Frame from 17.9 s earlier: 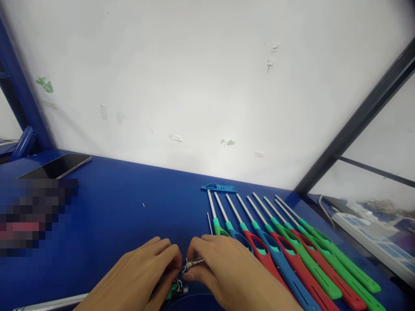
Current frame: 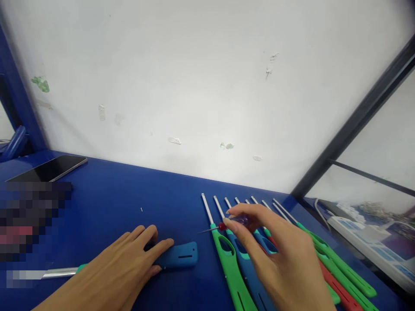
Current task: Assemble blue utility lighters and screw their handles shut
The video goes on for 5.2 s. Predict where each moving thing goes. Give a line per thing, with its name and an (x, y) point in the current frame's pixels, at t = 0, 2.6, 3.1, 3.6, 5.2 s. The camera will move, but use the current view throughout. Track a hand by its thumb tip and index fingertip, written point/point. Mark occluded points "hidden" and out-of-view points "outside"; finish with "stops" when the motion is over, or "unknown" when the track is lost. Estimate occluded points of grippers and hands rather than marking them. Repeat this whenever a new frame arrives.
blue utility lighter: (154, 259) (154, 257) (149, 262) (149, 262) (167, 263)
small red-handled screwdriver: (224, 225) (214, 220) (238, 220) (243, 222) (236, 222)
left hand: (151, 257)/(170, 244) (149, 264)/(166, 250) (114, 203)/(140, 204) (138, 203)/(148, 207) (186, 237)/(197, 256)
right hand: (229, 217)/(225, 218) (215, 213)/(201, 204) (240, 207)/(222, 199) (245, 208)/(225, 197) (231, 215)/(214, 205)

